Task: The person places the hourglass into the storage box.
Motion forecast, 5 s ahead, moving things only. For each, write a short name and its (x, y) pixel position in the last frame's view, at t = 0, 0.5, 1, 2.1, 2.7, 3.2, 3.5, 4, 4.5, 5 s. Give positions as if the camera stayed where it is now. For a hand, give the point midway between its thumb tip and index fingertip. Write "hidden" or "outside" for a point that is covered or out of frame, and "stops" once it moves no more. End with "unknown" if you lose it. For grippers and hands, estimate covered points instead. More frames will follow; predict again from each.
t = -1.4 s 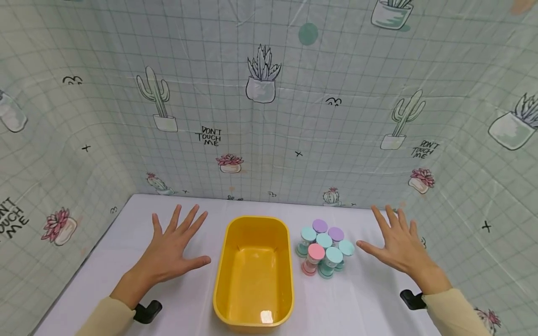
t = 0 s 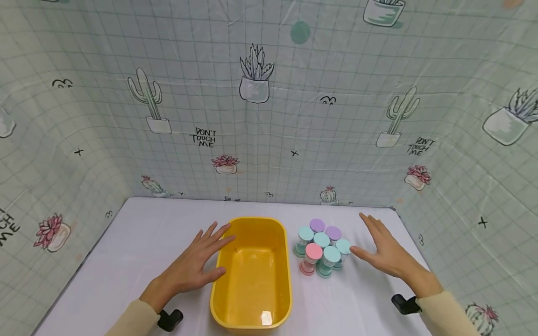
teal hourglass: (341, 253) (341, 253) (341, 253) (360, 232) (332, 198) (288, 197) (270, 208) (254, 227) (245, 239) (241, 246)
right hand: (356, 229) (345, 241) (341, 244) (357, 225) (330, 193) (286, 192) (268, 203) (252, 221) (243, 235) (240, 241)

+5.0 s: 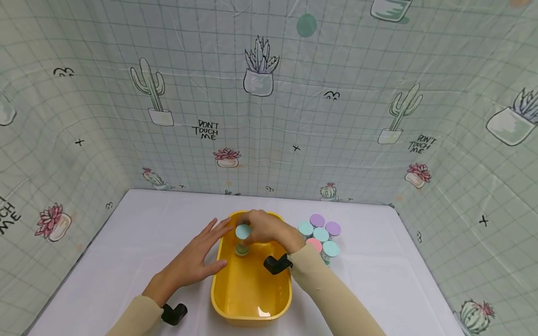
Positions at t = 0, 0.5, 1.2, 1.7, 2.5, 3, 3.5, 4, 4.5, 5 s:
right hand: (241, 235) (241, 237) (240, 237) (241, 233) (288, 211) (325, 209) (337, 217) (334, 225) (330, 227) (330, 229)

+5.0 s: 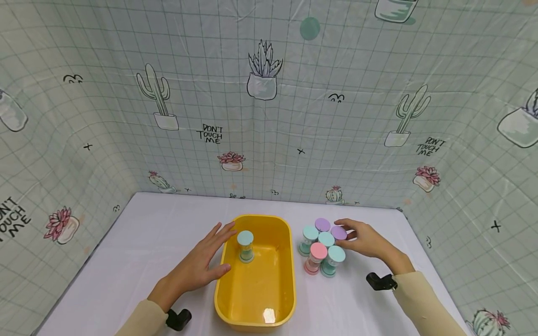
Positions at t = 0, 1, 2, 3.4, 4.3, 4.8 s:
purple hourglass: (337, 237) (341, 236) (346, 217) (282, 208) (266, 234) (262, 242)
right hand: (335, 233) (340, 230) (349, 207) (282, 201) (265, 227) (261, 237)

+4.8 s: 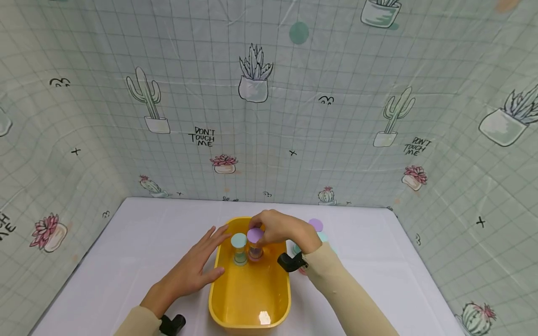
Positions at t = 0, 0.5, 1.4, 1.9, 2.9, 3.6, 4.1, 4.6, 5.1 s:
right hand: (255, 238) (255, 242) (257, 244) (258, 240) (328, 227) (327, 247) (326, 249) (325, 252) (326, 254)

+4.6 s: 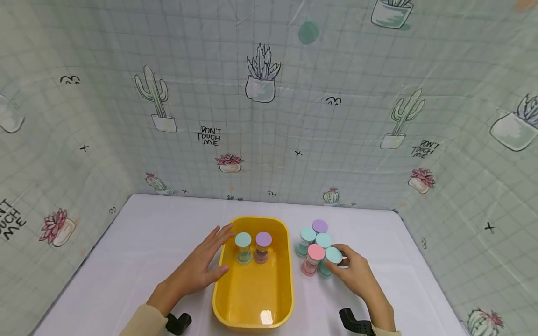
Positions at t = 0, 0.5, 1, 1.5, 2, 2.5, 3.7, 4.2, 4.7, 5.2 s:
teal hourglass: (330, 261) (330, 262) (329, 262) (337, 264) (344, 247) (302, 238) (246, 259) (242, 263) stops
right hand: (329, 254) (330, 256) (327, 255) (335, 254) (341, 237) (302, 231) (245, 255) (241, 257) (240, 262) (241, 263)

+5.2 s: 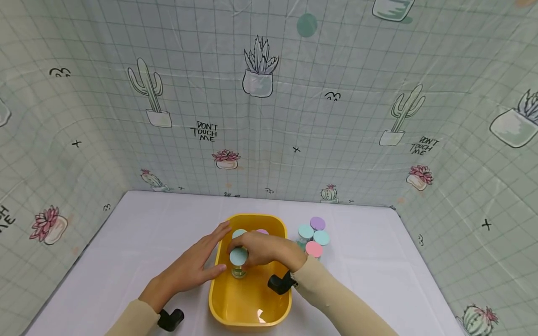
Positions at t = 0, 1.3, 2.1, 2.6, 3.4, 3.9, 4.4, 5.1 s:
right hand: (238, 260) (241, 256) (305, 214) (316, 217) stops

